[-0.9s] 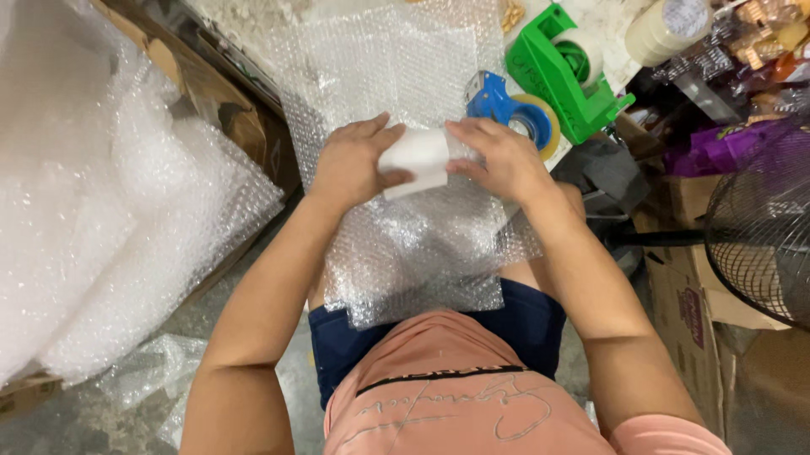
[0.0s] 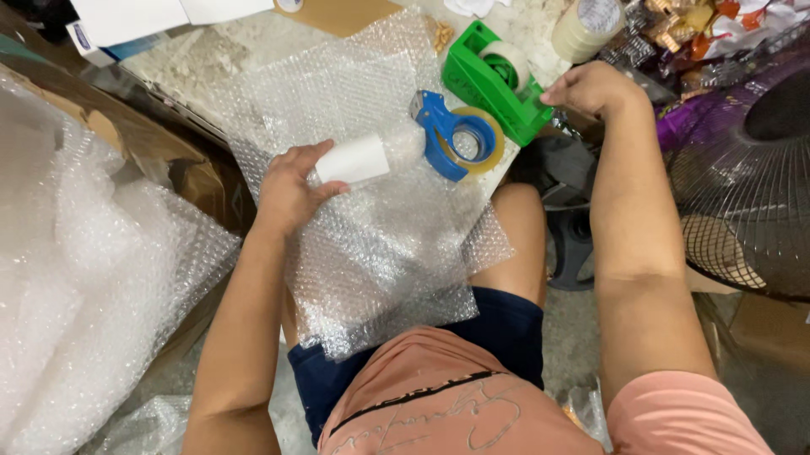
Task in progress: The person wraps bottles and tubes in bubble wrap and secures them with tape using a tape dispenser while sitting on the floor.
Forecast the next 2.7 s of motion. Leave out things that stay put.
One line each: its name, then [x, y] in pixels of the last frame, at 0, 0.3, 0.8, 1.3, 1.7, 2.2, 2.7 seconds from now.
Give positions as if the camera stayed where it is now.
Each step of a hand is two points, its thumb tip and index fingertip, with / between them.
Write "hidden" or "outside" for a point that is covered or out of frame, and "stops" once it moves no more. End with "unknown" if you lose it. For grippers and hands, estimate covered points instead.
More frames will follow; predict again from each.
bubble-wrapped bottle with white label: [361, 157] [358, 156] [358, 154] [354, 149] [354, 157] [238, 395] [255, 340]
left hand: [346, 189]/[330, 142] [344, 189]/[328, 141] [342, 186]/[326, 139] [341, 188]/[322, 139] [323, 198]/[311, 136] outside/[217, 412] [271, 343]/[263, 355]
right hand: [546, 102]/[555, 101] [561, 91]/[567, 88] [567, 112]/[575, 116] [357, 166]/[381, 184] [368, 181]/[390, 192] [344, 204]/[359, 205] [295, 367]/[274, 358]

